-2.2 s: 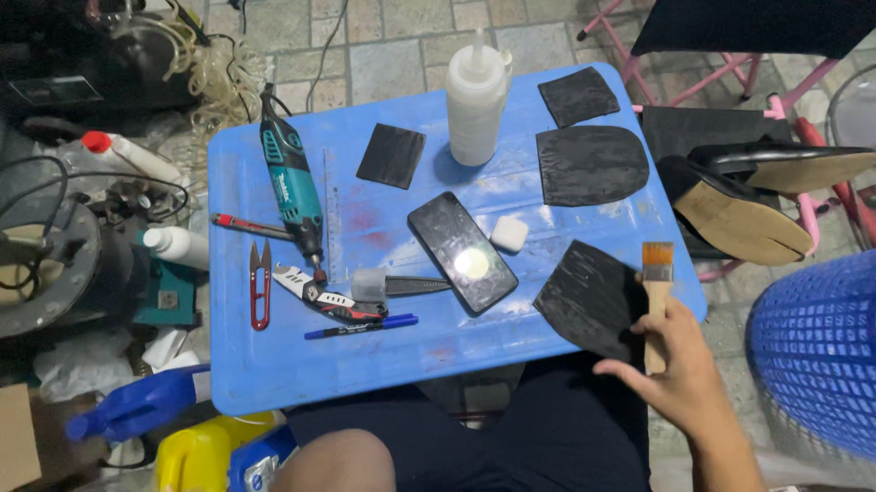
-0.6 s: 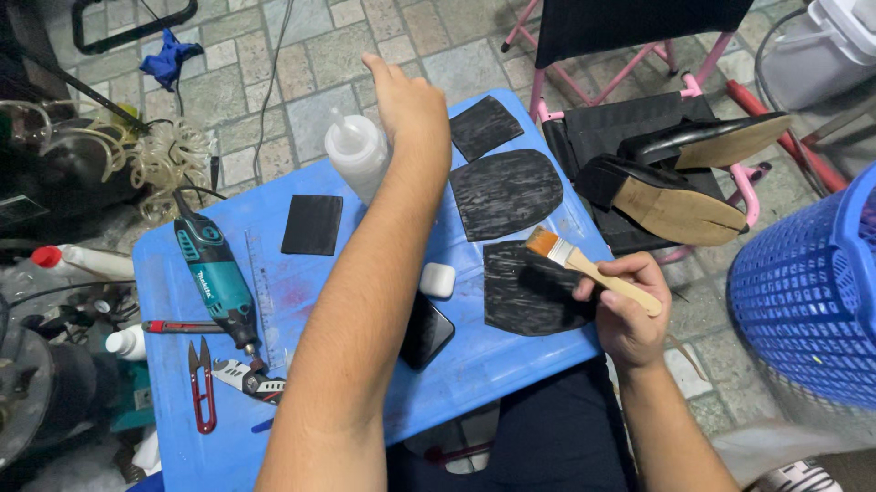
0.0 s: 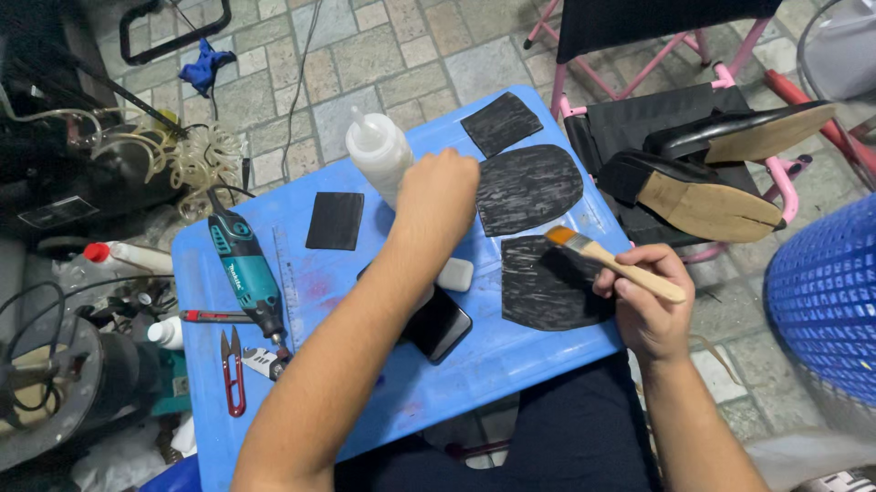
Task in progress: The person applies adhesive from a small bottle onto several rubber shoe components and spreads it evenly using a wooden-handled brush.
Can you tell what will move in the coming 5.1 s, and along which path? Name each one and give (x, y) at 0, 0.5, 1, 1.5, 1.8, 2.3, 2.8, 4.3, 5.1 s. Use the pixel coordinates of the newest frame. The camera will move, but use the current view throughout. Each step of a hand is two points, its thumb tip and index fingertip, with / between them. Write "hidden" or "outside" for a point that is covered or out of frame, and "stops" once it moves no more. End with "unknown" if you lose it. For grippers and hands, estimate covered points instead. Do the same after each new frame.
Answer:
wooden-handled brush: (613, 262) (613, 249) (597, 248) (597, 244) (603, 233) (597, 242) stops
small adhesive bottle: hidden (438, 213) (468, 253) (458, 244) (455, 241) (463, 255) (467, 258) (470, 258) (477, 264)
left hand: (457, 189)/(458, 183) (454, 223)/(437, 184) (481, 271)/(467, 223) (467, 263)/(454, 233) (466, 259)/(455, 229) (475, 274)/(470, 238) (475, 276)/(472, 243) (478, 275)/(474, 242) (480, 281)/(476, 249)
right hand: (623, 281)/(626, 257) (647, 267)/(627, 247) (638, 249)/(612, 242) (612, 248)/(610, 239) (629, 223)/(625, 232) stops

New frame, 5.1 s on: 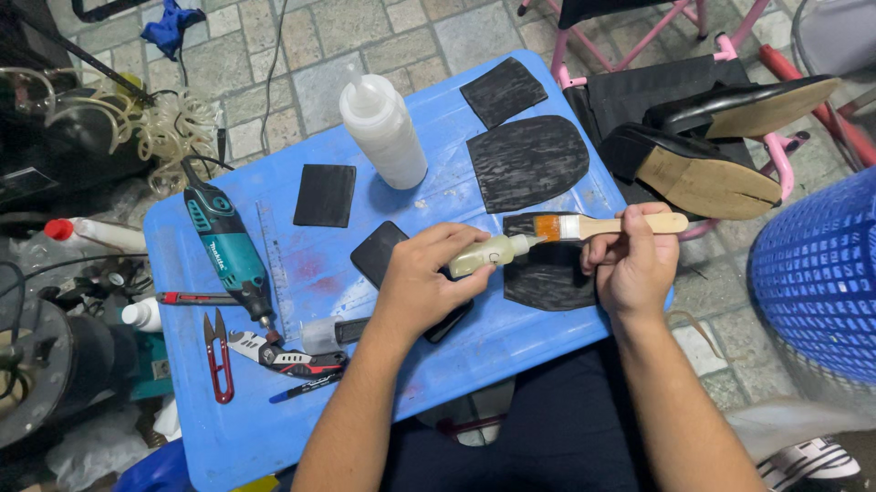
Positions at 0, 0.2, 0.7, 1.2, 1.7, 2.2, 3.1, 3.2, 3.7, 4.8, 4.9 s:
wooden-handled brush: (609, 225) (609, 227) (612, 225) (611, 226) (588, 221) (567, 216) (587, 220) (643, 227) (590, 246) (565, 262) (594, 267)
small adhesive bottle: (489, 253) (485, 248) (488, 252) (477, 225) (435, 183) stops
left hand: (488, 270)/(483, 236) (484, 263)/(480, 232) (487, 267)/(482, 234) (483, 246)/(469, 196) (444, 198)/(421, 172) (446, 199)/(421, 179) (424, 201)/(417, 209) (424, 199)/(417, 210) (495, 260)/(469, 244) (488, 237)/(487, 229) (486, 236)/(485, 229)
right hand: (638, 209)/(628, 216) (639, 209)/(629, 217) (641, 209)/(630, 217) (640, 208)/(630, 215) (609, 207)/(602, 212) (579, 199)/(576, 208) (605, 210)/(606, 212) (656, 216)/(658, 219) (600, 239)/(600, 238) (570, 256)/(569, 255) (600, 262)/(600, 260)

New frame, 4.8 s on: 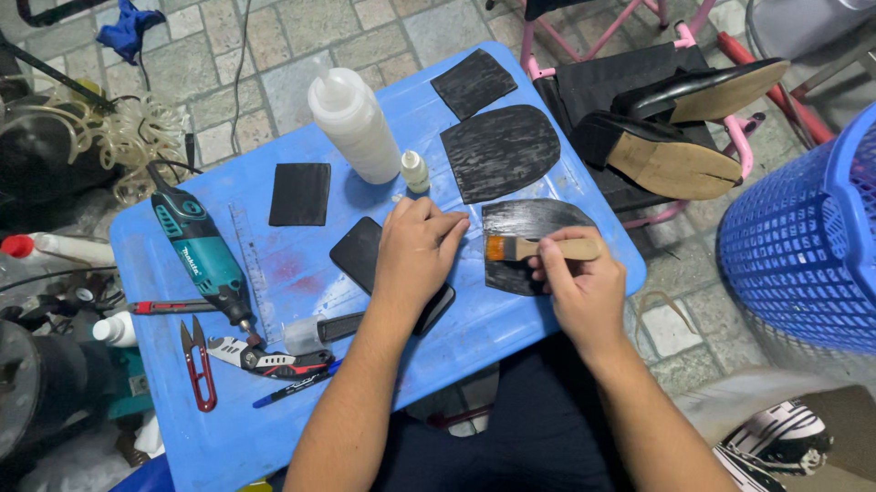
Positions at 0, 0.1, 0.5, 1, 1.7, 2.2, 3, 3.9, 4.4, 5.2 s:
wooden-handled brush: (542, 249) (571, 252) (658, 261) (575, 242) (615, 244) (540, 254) (621, 224) (595, 253) (618, 245) (609, 240)
left hand: (466, 227)/(464, 220) (464, 227)/(462, 219) (462, 227)/(459, 221) (503, 310)/(496, 190) (532, 304)/(511, 185) (454, 247)/(466, 199) (456, 262)/(477, 245) (455, 257)/(479, 245) (465, 260)/(488, 255) (464, 262)/(484, 258)
right hand: (547, 242)/(546, 241) (576, 246)/(576, 245) (668, 251)/(666, 252) (581, 235)/(580, 234) (634, 233)/(629, 230) (546, 242)/(544, 244) (626, 213)/(626, 215) (606, 245)/(603, 243) (626, 235)/(624, 233) (618, 231)/(616, 229)

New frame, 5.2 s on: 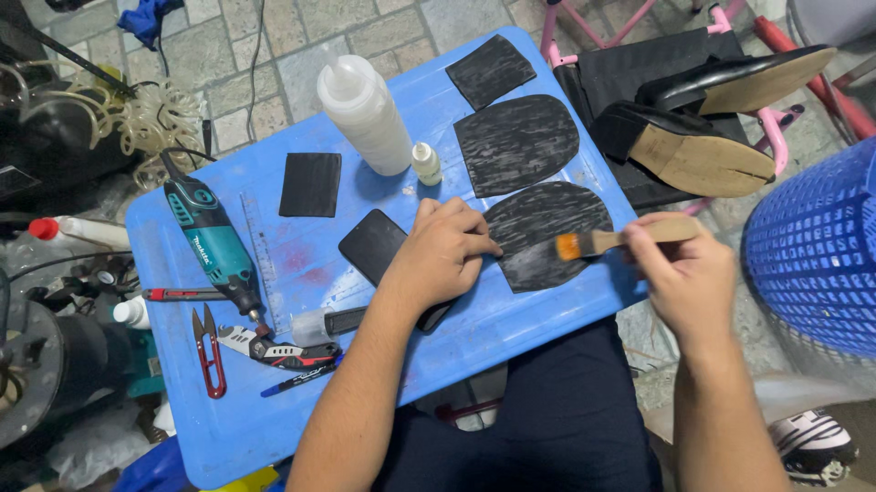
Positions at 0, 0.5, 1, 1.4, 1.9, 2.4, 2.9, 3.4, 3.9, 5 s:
wooden-handled brush: (627, 238) (636, 238) (583, 264) (656, 255) (683, 253) (596, 267) (643, 211) (629, 207) (674, 206) (619, 162)
black rubber half-sole: (545, 235) (545, 235) (545, 235) (545, 235) (545, 235) (545, 235) (545, 235) (546, 239) (556, 236) (572, 220)
left hand: (475, 258)/(496, 254) (471, 258)/(496, 254) (473, 260)/(499, 254) (471, 261)/(499, 254) (473, 257)/(501, 252) (476, 258)/(502, 252) (477, 224)/(476, 209) (520, 293)/(493, 209) (524, 281)/(523, 191) (525, 270)/(496, 263)
right hand: (637, 229)/(635, 226) (650, 229)/(646, 227) (593, 259)/(592, 262) (666, 248)/(665, 244) (692, 244)/(691, 242) (605, 259)/(603, 258) (671, 204)/(665, 202) (660, 195)/(643, 198) (710, 190)/(683, 198) (652, 145)/(632, 158)

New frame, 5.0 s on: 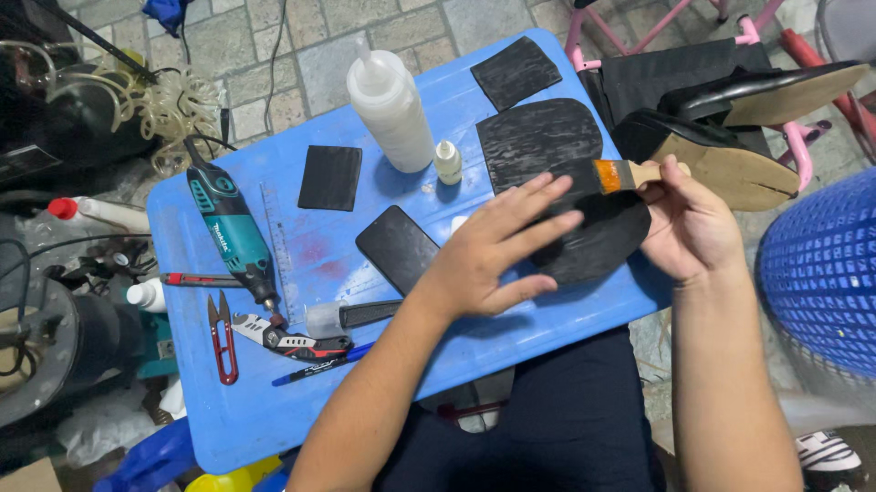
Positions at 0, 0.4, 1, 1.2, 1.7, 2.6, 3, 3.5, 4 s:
wooden-handled brush: (643, 172) (665, 172) (670, 170) (675, 169) (687, 179) (674, 201) (684, 200) (680, 202) (645, 221)
black rubber half-sole: (591, 228) (623, 209) (602, 210) (627, 210) (609, 205) (593, 212) (597, 210) (599, 212) (580, 239)
left hand: (542, 276)/(512, 267) (548, 299)/(541, 240) (548, 268)/(526, 246) (560, 304)/(564, 250) (613, 296)/(524, 194) (545, 179)/(510, 149) (546, 185)/(519, 151) (536, 176)/(525, 154) (503, 190)/(498, 191)
right hand: (679, 157)/(657, 169) (700, 162)/(672, 160) (711, 161)/(691, 172) (716, 160)/(694, 165) (731, 183)/(705, 168) (719, 204)/(697, 180) (731, 204)/(705, 178) (726, 208)/(701, 187) (684, 216)/(665, 214)

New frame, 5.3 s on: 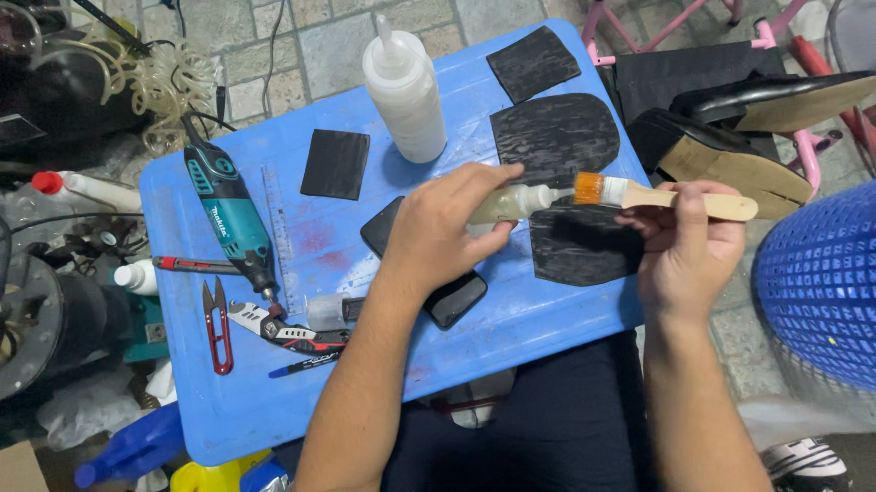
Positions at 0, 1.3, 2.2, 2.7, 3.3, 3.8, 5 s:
wooden-handled brush: (662, 200) (652, 208) (650, 210) (645, 212) (645, 209) (647, 210) (613, 257)
small adhesive bottle: (511, 205) (521, 216) (520, 222) (512, 212) (516, 217) (515, 219) (468, 166)
left hand: (508, 224)/(515, 167) (516, 232)/(522, 196) (514, 236)/(522, 202) (513, 227)/(518, 190) (513, 234)/(519, 200) (514, 235)/(521, 202) (481, 187)/(450, 160)
right hand: (698, 190)/(687, 191) (684, 198)/(672, 197) (679, 200)/(670, 198) (673, 203)/(665, 201) (675, 201)/(666, 197) (676, 203)/(667, 199) (627, 250)/(624, 247)

